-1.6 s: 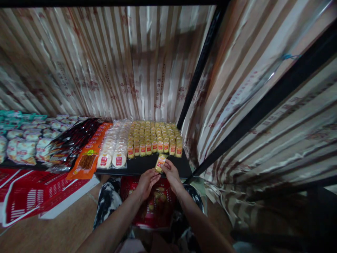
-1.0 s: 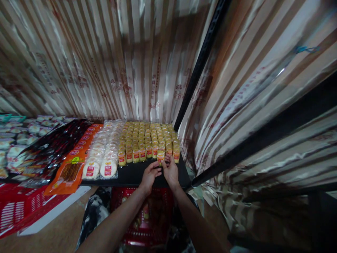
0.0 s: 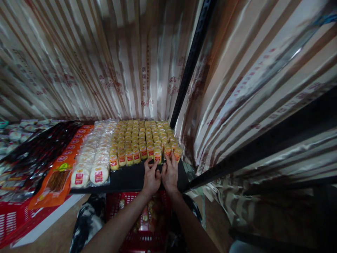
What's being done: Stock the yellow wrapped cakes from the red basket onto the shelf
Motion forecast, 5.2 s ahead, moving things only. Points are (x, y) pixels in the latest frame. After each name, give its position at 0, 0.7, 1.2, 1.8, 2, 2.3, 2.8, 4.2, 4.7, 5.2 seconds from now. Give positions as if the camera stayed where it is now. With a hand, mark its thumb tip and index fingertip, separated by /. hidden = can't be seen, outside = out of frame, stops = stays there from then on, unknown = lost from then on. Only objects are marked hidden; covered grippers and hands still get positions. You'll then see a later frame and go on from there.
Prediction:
left hand: (156, 172)/(159, 161) (158, 168)/(162, 158) (157, 169)/(162, 158) (157, 169)/(162, 158) (157, 169)/(161, 158) (156, 170)/(161, 158) (156, 176)/(161, 166) (146, 201)/(147, 204) unknown
right hand: (166, 164)/(164, 154) (168, 166)/(165, 155) (174, 159)/(182, 150) (174, 155)/(175, 146) (174, 155)/(175, 146) (174, 156)/(175, 145) (174, 170)/(175, 159) unknown

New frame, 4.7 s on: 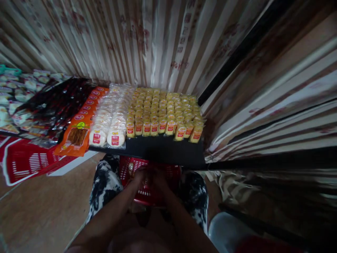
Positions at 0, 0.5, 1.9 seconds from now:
yellow wrapped cake: hidden (145, 178) (170, 131)
right hand: (152, 172)/(148, 168) (149, 184)/(145, 176) (175, 149)/(176, 138)

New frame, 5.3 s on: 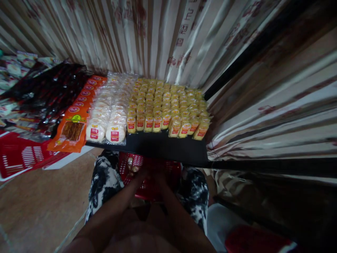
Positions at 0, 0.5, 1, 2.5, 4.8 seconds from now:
yellow wrapped cake: hidden (146, 171) (149, 171) (166, 127) (166, 126)

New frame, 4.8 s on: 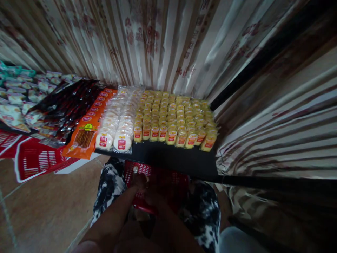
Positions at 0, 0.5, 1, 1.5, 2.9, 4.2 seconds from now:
yellow wrapped cake: hidden hidden (146, 185) (155, 191) (165, 140) (166, 137)

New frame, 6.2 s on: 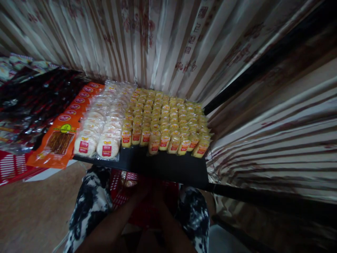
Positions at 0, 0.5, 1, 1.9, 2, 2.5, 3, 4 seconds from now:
yellow wrapped cake: hidden hidden (152, 198) (175, 171) (178, 169) (193, 154) (194, 151) (196, 147)

